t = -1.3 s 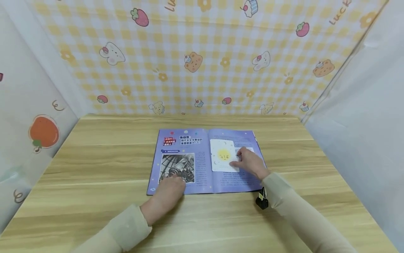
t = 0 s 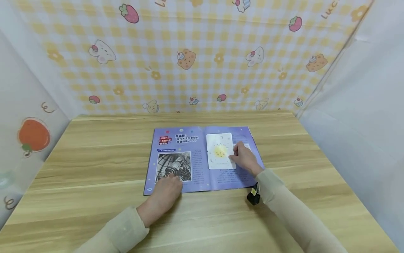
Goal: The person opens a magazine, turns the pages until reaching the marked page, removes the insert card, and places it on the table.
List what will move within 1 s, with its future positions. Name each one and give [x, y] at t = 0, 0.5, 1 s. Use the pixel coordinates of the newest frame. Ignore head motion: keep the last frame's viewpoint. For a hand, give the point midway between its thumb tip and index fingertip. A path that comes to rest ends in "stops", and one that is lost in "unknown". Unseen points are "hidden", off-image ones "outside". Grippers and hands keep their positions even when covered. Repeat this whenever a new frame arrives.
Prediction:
white card with a yellow sun: [220, 150] [255, 132] [265, 128]
right hand: [231, 155] [264, 134] [275, 128]

